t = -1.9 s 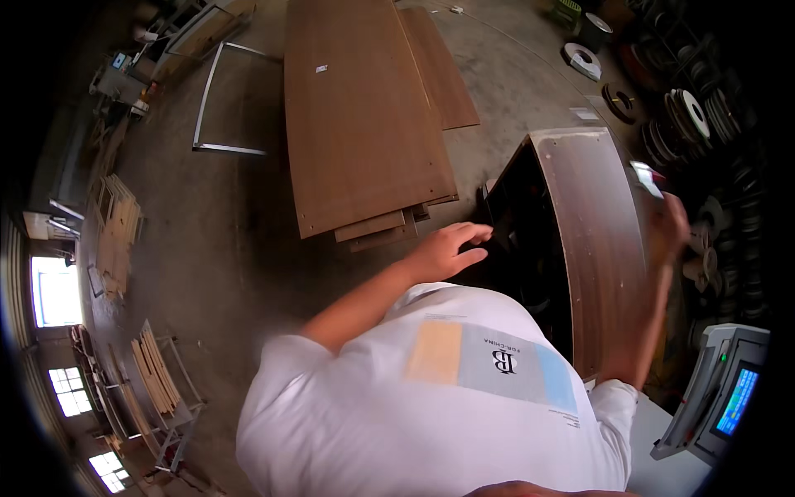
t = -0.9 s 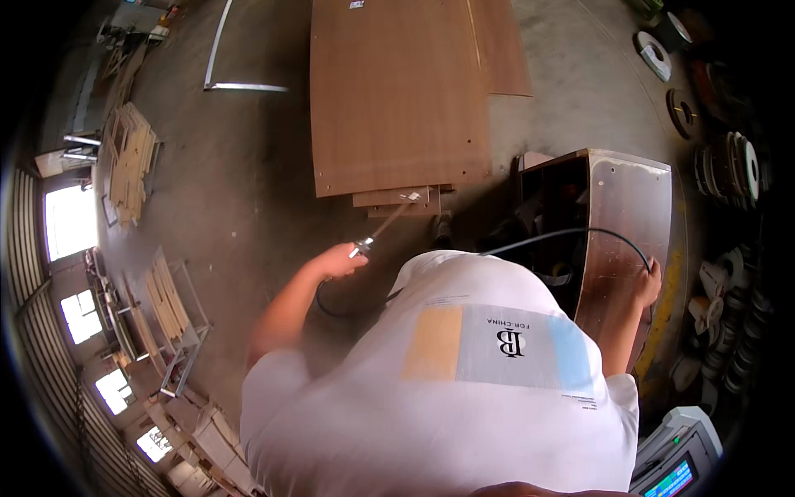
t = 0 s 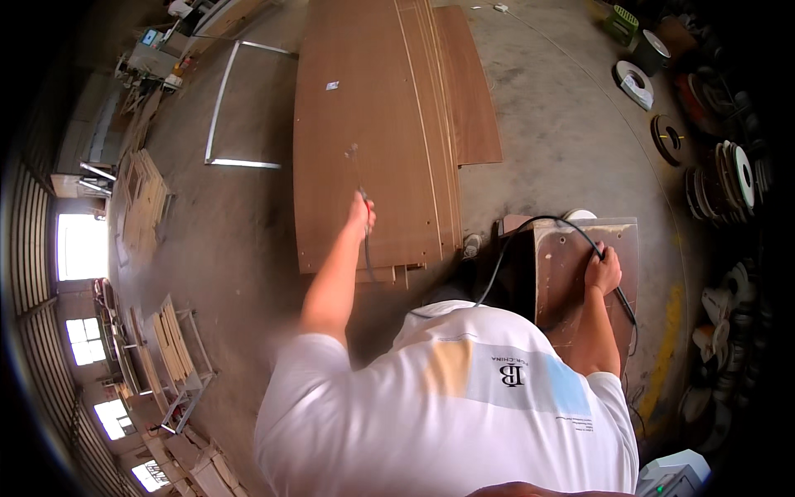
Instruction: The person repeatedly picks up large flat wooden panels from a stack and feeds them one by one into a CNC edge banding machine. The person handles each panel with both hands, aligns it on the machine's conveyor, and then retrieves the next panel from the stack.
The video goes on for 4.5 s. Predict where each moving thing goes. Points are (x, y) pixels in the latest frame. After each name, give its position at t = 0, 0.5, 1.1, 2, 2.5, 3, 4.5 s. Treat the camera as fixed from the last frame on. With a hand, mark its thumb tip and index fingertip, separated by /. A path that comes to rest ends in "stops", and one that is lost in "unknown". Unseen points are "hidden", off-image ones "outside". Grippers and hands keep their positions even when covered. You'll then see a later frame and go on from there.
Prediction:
air blow gun with black hose: (363, 199) (422, 122) (487, 209) (445, 132) (432, 312) (352, 324) (266, 225)
left hand: (356, 190)/(372, 206) (419, 119)/(420, 133) (486, 204)/(489, 220) (445, 126)/(446, 141) (437, 309)/(433, 321) (341, 329)/(356, 334) (288, 237)/(283, 241)
right hand: (602, 244)/(603, 256) (601, 255)/(601, 269) (600, 259)/(600, 274) (601, 253)/(602, 266) (597, 254)/(602, 260) (548, 336)/(558, 331) (345, 261)/(353, 268)

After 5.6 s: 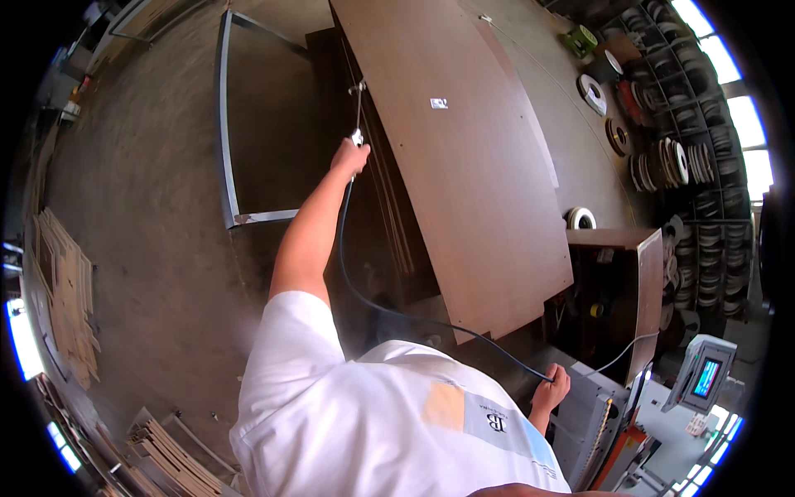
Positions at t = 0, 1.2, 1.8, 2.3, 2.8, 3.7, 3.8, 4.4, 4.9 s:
air blow gun with black hose: (356, 139) (555, 340) (676, 314) (676, 347) (674, 358) hidden hidden hidden hidden
wide brown wooden panel: (466, 143) (466, 143) (466, 143) (466, 143) (466, 143) (466, 143) (466, 143) (466, 143) (453, 154)
left hand: (367, 148)/(354, 150) (541, 337)/(537, 330) (673, 313)/(680, 314) (675, 346)/(678, 349) (670, 363)/(669, 361) (602, 352)/(600, 351) (596, 348)/(594, 347) (459, 320)/(460, 320) (433, 323)/(435, 322)
right hand: (554, 366)/(553, 368) (587, 390)/(590, 390) (652, 365)/(661, 364) (616, 397)/(618, 398) (608, 398)/(604, 402) (616, 394)/(611, 396) (617, 393)/(612, 395) (606, 340)/(603, 341) (593, 342)/(592, 341)

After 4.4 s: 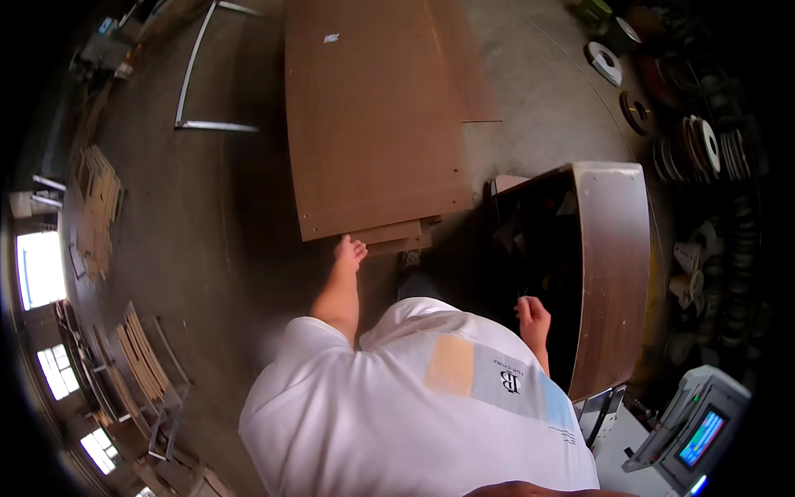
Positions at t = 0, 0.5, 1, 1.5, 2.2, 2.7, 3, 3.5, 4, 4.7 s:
wide brown wooden panel: (370, 93) (361, 79) (357, 76) (381, 72) (509, 136) (523, 194) (537, 224) (528, 248) (532, 293) (547, 316)
left hand: (345, 234)/(353, 238) (321, 232)/(332, 237) (293, 238)/(293, 247) (315, 218)/(324, 224) (492, 305)/(496, 302) (416, 160)/(422, 165) (407, 144)/(417, 152) (388, 136)/(396, 148) (423, 177)/(429, 188) (472, 240)/(476, 249)
right hand: (522, 301)/(519, 302) (499, 298)/(502, 298) (445, 207)/(439, 219) (483, 193)/(480, 205) (555, 278)/(547, 268) (580, 407)/(574, 396) (555, 423)/(543, 423) (524, 434)/(506, 433) (486, 464)/(471, 459) (463, 461)/(453, 451)

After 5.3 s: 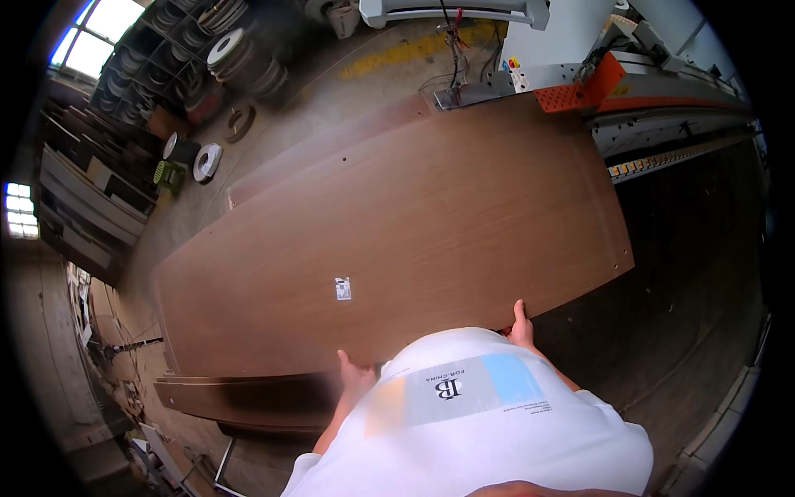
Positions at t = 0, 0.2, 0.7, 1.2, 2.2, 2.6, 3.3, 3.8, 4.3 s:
wide brown wooden panel: (391, 236) (410, 227) (474, 219) (453, 225) (311, 352) (350, 309) (359, 313) (387, 293) (467, 287)
left hand: (341, 351)/(355, 344) (349, 352)/(364, 345) (395, 338)/(407, 329) (455, 350)/(456, 350) (385, 360)/(388, 362) (445, 324)/(427, 296) (345, 291)/(312, 283) (332, 350)/(338, 347) (380, 370)/(385, 372)
right hand: (522, 300)/(506, 309) (533, 298)/(516, 306) (576, 277)/(562, 283) (610, 259)/(596, 263) (471, 307)/(459, 326) (513, 294)/(501, 301) (537, 287)/(524, 295) (478, 312)/(472, 320) (462, 309)/(452, 322)

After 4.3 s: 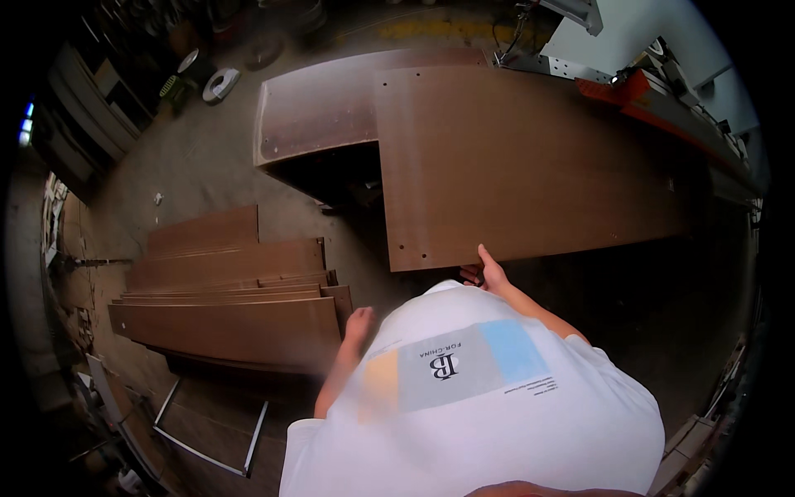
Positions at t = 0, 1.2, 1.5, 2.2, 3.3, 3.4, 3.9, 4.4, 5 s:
wide brown wooden panel: (547, 162) (595, 178) (595, 178) (595, 178) hidden hidden hidden hidden hidden
narrow brown wooden panel: (217, 333) (217, 333) (217, 333) (228, 344) (240, 172) (246, 160) (293, 119) (352, 112) (451, 94)
left hand: (370, 308)/(373, 312) (410, 301)/(411, 303) (383, 329)/(388, 328) (342, 353)/(349, 347) (334, 176)/(349, 173) (304, 181)/(317, 176) (250, 219)/(260, 221) (258, 215)/(269, 216) (339, 164)/(348, 175)
right hand: (481, 244)/(466, 258) (566, 250)/(546, 259) (533, 235)/(525, 248) (483, 227)/(488, 231) (362, 115)/(367, 119) (388, 92)/(392, 97) (481, 71)/(499, 74) (517, 108)/(530, 113) (587, 127)/(596, 135)

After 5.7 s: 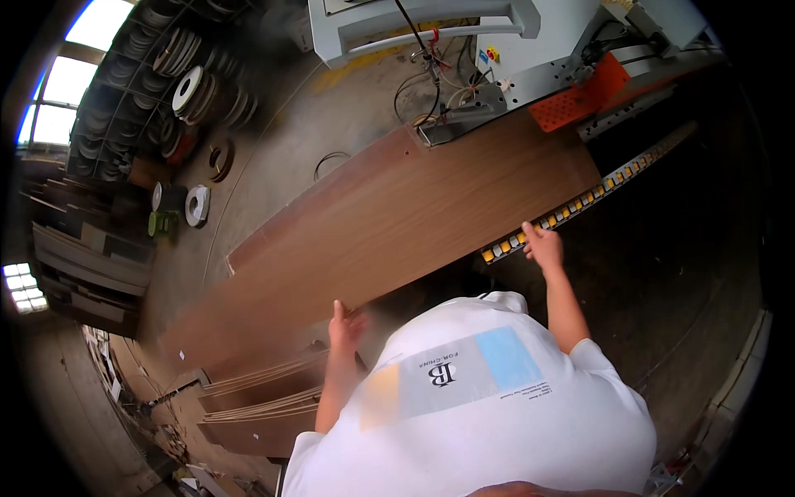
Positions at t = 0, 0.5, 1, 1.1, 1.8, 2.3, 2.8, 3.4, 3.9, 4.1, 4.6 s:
narrow brown wooden panel: (391, 230) (389, 230) (406, 224) (410, 224) (418, 222) (399, 229) (335, 262) (348, 254) (354, 253) (344, 252) (355, 250)
left hand: (335, 303)/(348, 305) (312, 311)/(328, 311) (323, 312)/(340, 313) (327, 311)/(343, 312) (392, 276)/(407, 278) (404, 286)/(415, 300) (337, 311)/(348, 317) (402, 287)/(411, 296) (319, 259)/(295, 243) (267, 280)/(247, 278) (272, 304)/(252, 302)
right hand: (524, 225)/(528, 243) (517, 218)/(516, 236) (530, 213)/(531, 231) (535, 211)/(535, 228) (590, 176)/(591, 192) (539, 202)/(545, 220) (469, 237)/(475, 253) (531, 197)/(534, 213) (490, 223)/(499, 241) (461, 244)/(474, 260) (415, 278)/(425, 293)

